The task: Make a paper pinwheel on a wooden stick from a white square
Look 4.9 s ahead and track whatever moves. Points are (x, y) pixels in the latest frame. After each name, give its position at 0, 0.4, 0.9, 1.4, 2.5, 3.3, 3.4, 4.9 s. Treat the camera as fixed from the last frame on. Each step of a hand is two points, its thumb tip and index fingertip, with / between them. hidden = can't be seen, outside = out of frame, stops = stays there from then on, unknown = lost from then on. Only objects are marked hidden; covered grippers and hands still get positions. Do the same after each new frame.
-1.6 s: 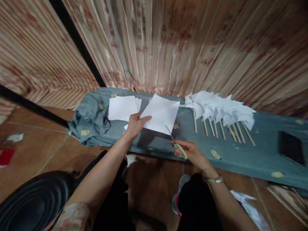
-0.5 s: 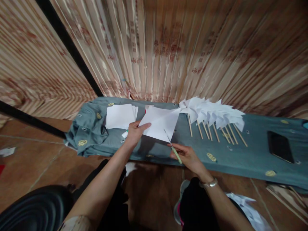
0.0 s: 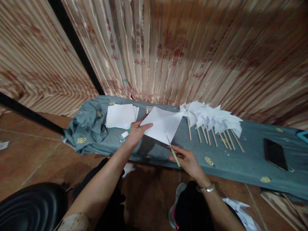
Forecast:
white paper square: (161, 124) (163, 126) (165, 128) (166, 128) (166, 127) (167, 128) (167, 128) (167, 146)
green-handled scissors: (172, 150) (173, 149) (173, 149) (174, 149) (175, 150) (176, 149) (175, 149) (193, 140)
left hand: (154, 125)/(151, 124) (156, 126)/(154, 125) (158, 129)/(155, 128) (159, 129)/(155, 129) (158, 129)/(155, 129) (159, 131)/(156, 130) (159, 131)/(156, 130) (159, 143)/(158, 140)
right hand: (168, 158)/(167, 147) (169, 158)/(167, 148) (169, 157)/(168, 152) (169, 157)/(168, 153) (171, 158)/(171, 158) (169, 157)/(174, 159) (169, 158)/(174, 159) (185, 148)/(189, 137)

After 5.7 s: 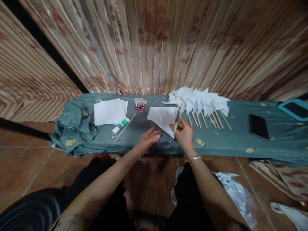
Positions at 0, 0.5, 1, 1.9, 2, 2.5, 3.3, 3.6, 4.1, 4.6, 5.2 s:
white paper square: (164, 119) (149, 116) (142, 111) (140, 109) (141, 109) (142, 110) (141, 109) (142, 109) (141, 110) (142, 108) (146, 111)
green-handled scissors: (178, 119) (165, 126) (157, 140) (153, 141) (153, 141) (153, 140) (153, 139) stops
left hand: (160, 134)/(159, 127) (151, 127)/(147, 122) (144, 120)/(140, 114) (144, 117)/(139, 113) (145, 117)/(140, 112) (146, 119)/(141, 112) (145, 118)/(140, 113) (145, 119)/(140, 113) (144, 118)/(141, 114) (143, 120)/(142, 118) (148, 124)/(145, 121)
right hand: (169, 125)/(174, 119) (157, 132)/(159, 128) (152, 149)/(152, 143) (147, 146)/(148, 148) (148, 145)/(148, 147) (148, 145)/(149, 146) (148, 144)/(149, 146) (148, 145)/(149, 145) (148, 145)/(148, 144) (148, 145)/(149, 144) (148, 144)/(149, 142)

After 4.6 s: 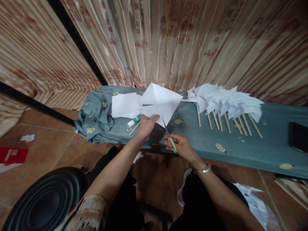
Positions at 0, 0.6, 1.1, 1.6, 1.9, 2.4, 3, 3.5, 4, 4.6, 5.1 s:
white paper square: (160, 103) (164, 106) (164, 108) (165, 109) (167, 110) (167, 110) (167, 110) (161, 110) (175, 128) (177, 131) (174, 130)
green-handled scissors: (169, 136) (170, 135) (170, 135) (171, 134) (172, 135) (172, 135) (172, 135) (189, 134) (201, 121) (199, 118) (195, 118)
left hand: (160, 115)/(159, 113) (165, 121)/(162, 117) (165, 122)/(162, 117) (166, 122)/(163, 120) (167, 124)/(164, 121) (167, 124)/(165, 122) (167, 124)/(165, 122) (161, 122)/(158, 116) (167, 138)/(168, 133) (165, 126)/(158, 111) (167, 127)/(166, 126)
right hand: (163, 142)/(163, 141) (164, 141)/(164, 139) (163, 140)/(164, 139) (164, 140)/(165, 139) (165, 140)/(165, 140) (164, 139)/(165, 139) (164, 140)/(164, 140) (183, 137)/(188, 130) (197, 117)/(196, 119) (187, 122)/(191, 123) (184, 121)/(188, 121)

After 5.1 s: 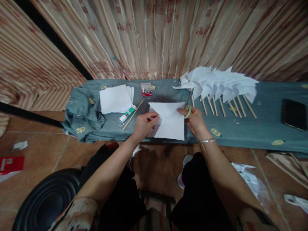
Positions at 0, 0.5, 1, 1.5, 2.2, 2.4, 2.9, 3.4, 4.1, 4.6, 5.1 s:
white paper square: (167, 121) (167, 122) (167, 122) (171, 115) (166, 109) (160, 108) (143, 93) (148, 94) stops
green-handled scissors: (188, 105) (186, 106) (186, 106) (194, 104) (191, 104) (185, 105) (165, 131) (164, 129) stops
left hand: (159, 118)/(159, 117) (160, 120)/(159, 124) (160, 120)/(160, 122) (142, 106)/(138, 100) (156, 114)/(155, 115) (150, 109)/(149, 108) (133, 98)/(131, 96) (136, 101)/(136, 96) (137, 101)/(138, 98) stops
right hand: (176, 110)/(181, 109) (175, 112)/(180, 110) (175, 111)/(180, 111) (183, 107)/(186, 107) (179, 105)/(181, 106) (178, 104)/(177, 107) (161, 138)/(158, 135) (158, 135)/(158, 134) (158, 137)/(158, 135) stops

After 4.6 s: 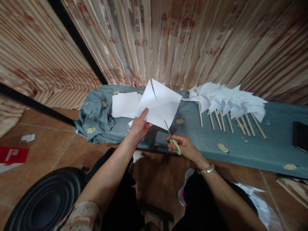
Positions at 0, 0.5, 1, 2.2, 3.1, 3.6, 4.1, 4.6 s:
white paper square: (159, 105) (158, 105) (162, 108) (165, 112) (164, 110) (163, 110) (167, 113) (167, 114)
left hand: (148, 109)/(150, 107) (148, 110)/(149, 107) (152, 111)/(153, 109) (154, 114)/(155, 111) (154, 112)/(154, 112) (155, 111)/(153, 111) (159, 113)/(157, 113) (159, 115)/(158, 115)
right hand: (166, 146)/(166, 143) (165, 146)/(167, 142) (166, 144)/(166, 142) (167, 144)/(169, 142) (167, 143)/(168, 144) (176, 143)/(170, 150) (177, 141)/(172, 147) (174, 141)/(173, 148)

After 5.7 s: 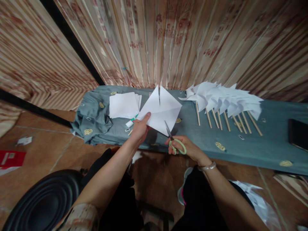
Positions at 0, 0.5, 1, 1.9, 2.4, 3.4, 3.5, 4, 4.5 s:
white paper square: (160, 111) (169, 129) (180, 118) (159, 109) stops
green-handled scissors: (172, 139) (198, 123) (199, 121) (177, 139) stops
left hand: (152, 112)/(151, 111) (160, 123)/(159, 122) (165, 122)/(169, 119) (159, 117)/(153, 109) (160, 118)/(154, 112) (161, 119)/(154, 109) (160, 118)/(155, 110) (160, 118)/(154, 110) (159, 118)/(153, 108)
right hand: (170, 142)/(167, 147) (187, 128)/(189, 124) (185, 123)/(188, 123) (170, 145)/(171, 148) (171, 144)/(171, 149) (170, 147)/(172, 148) stops

